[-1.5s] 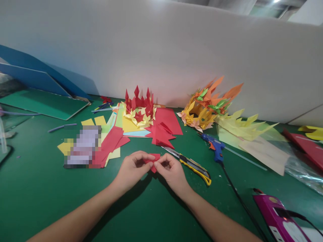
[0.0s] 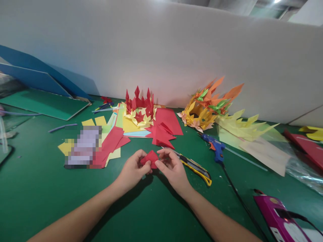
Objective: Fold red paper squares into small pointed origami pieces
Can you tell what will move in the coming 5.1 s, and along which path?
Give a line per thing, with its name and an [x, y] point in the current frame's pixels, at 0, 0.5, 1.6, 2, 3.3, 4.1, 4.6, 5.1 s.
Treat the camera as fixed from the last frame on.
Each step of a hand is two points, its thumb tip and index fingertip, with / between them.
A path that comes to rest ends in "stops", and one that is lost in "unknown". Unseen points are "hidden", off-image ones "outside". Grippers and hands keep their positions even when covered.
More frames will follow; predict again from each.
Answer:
left hand: [154, 162]/[146, 163] [155, 164]/[149, 164] [158, 163]/[150, 165] [160, 163]/[154, 166] [154, 168]/[148, 171] [159, 168]/[150, 169] [159, 164]/[152, 166] [160, 164]/[148, 166]
right hand: [156, 162]/[158, 154] [156, 162]/[158, 158] [158, 162]/[154, 163] [159, 162]/[154, 165] [156, 164]/[155, 167] [158, 164]/[156, 167] [159, 166]/[151, 164] [159, 163]/[160, 155]

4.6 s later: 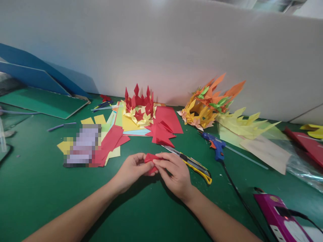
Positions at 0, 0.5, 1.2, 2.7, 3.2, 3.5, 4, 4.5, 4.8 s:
small folded red paper piece: [151, 162] [155, 160] [154, 159] [152, 156] [154, 155] [154, 156] [153, 157] [153, 159] [153, 161]
left hand: [159, 163]/[151, 164] [159, 163]/[148, 165] [158, 159]/[148, 164] [156, 156]/[151, 157] [159, 160]/[153, 158] [159, 161]/[155, 157] [158, 162]/[153, 161] [157, 163]/[154, 158] [152, 167]/[151, 156]
right hand: [159, 164]/[150, 163] [159, 161]/[160, 153] [158, 161]/[160, 152] [157, 160]/[157, 163] [157, 159]/[159, 164] [156, 160]/[159, 164] [156, 161]/[161, 160] [153, 163]/[158, 164] [151, 168]/[154, 161]

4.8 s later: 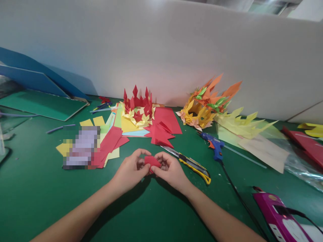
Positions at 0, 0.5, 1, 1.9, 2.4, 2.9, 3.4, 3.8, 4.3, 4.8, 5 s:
small folded red paper piece: [152, 162] [155, 160] [153, 165] [152, 164] [152, 167] [151, 164] [151, 166] [150, 168] stops
left hand: [151, 167]/[151, 157] [157, 164]/[154, 162] [154, 163]/[149, 166] [157, 161]/[151, 162] [157, 162]/[151, 165] [152, 164]/[149, 165] [153, 166]/[150, 168] [153, 170]/[150, 171] [152, 170]/[150, 171] [154, 169]/[151, 167] [153, 167]/[150, 166]
right hand: [150, 168]/[153, 161] [154, 164]/[155, 153] [155, 161]/[155, 162] [157, 162]/[150, 162] [158, 166]/[148, 165] [153, 164]/[154, 165] [154, 165]/[154, 166] [156, 166]/[158, 168] [155, 164]/[153, 166] [155, 166]/[151, 168] [157, 166]/[150, 166]

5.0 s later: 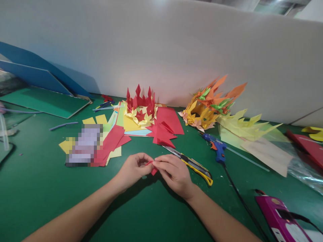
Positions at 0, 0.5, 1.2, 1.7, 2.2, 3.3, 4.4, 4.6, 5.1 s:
small folded red paper piece: [153, 168] [155, 168] [157, 166] [156, 172] [157, 175] [157, 177] [156, 176] [156, 176] [157, 170]
left hand: [155, 167]/[152, 165] [159, 166]/[154, 165] [155, 162]/[153, 160] [154, 166]/[157, 169] [155, 168]/[155, 173] [154, 169]/[154, 174] [151, 167]/[156, 175] [152, 166]/[155, 174] [153, 165]/[153, 169]
right hand: [159, 165]/[152, 166] [162, 165]/[154, 166] [158, 163]/[156, 162] [157, 168]/[158, 167] [159, 173]/[159, 173] [158, 176]/[159, 174] [159, 174]/[162, 170] [159, 174]/[159, 171] [160, 169]/[161, 168]

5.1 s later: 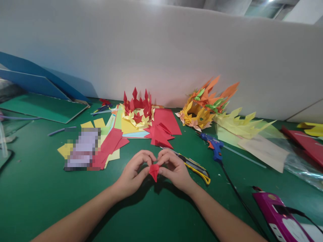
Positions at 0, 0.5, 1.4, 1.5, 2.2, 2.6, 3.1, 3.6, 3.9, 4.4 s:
small folded red paper piece: [154, 171] [155, 169] [153, 166] [153, 166] [153, 165] [153, 165] [151, 160] [154, 161] stops
left hand: [151, 166]/[151, 170] [158, 166]/[155, 166] [155, 167]/[153, 165] [155, 167]/[153, 165] [158, 165]/[155, 162] [157, 164]/[156, 162] [148, 159]/[153, 158] [147, 161]/[156, 160] [148, 161]/[155, 161] [153, 163]/[153, 159]
right hand: [157, 170]/[159, 168] [156, 166]/[160, 166] [159, 163]/[158, 165] [159, 163]/[157, 165] [152, 166]/[160, 166] [153, 166]/[158, 168] [157, 156]/[155, 158] [155, 160]/[154, 164] [152, 163]/[157, 166] [156, 161]/[157, 165]

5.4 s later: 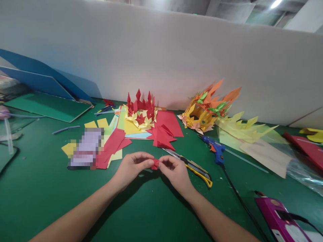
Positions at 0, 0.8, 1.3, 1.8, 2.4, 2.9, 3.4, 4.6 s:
small folded red paper piece: [155, 164] [154, 167] [157, 162] [157, 164] [154, 168] [156, 165] [154, 169] [132, 132]
left hand: [157, 162]/[154, 161] [158, 162]/[152, 164] [158, 167]/[156, 160] [159, 162]/[157, 160] [159, 164]/[152, 165] [158, 165]/[157, 162] [158, 166]/[154, 167] [131, 132]/[130, 127]
right hand: [158, 163]/[158, 166] [159, 169]/[155, 172] [162, 162]/[161, 166] [162, 163]/[161, 171] [159, 167]/[158, 175] [162, 166]/[162, 172] [158, 170]/[155, 177] [165, 153]/[161, 145]

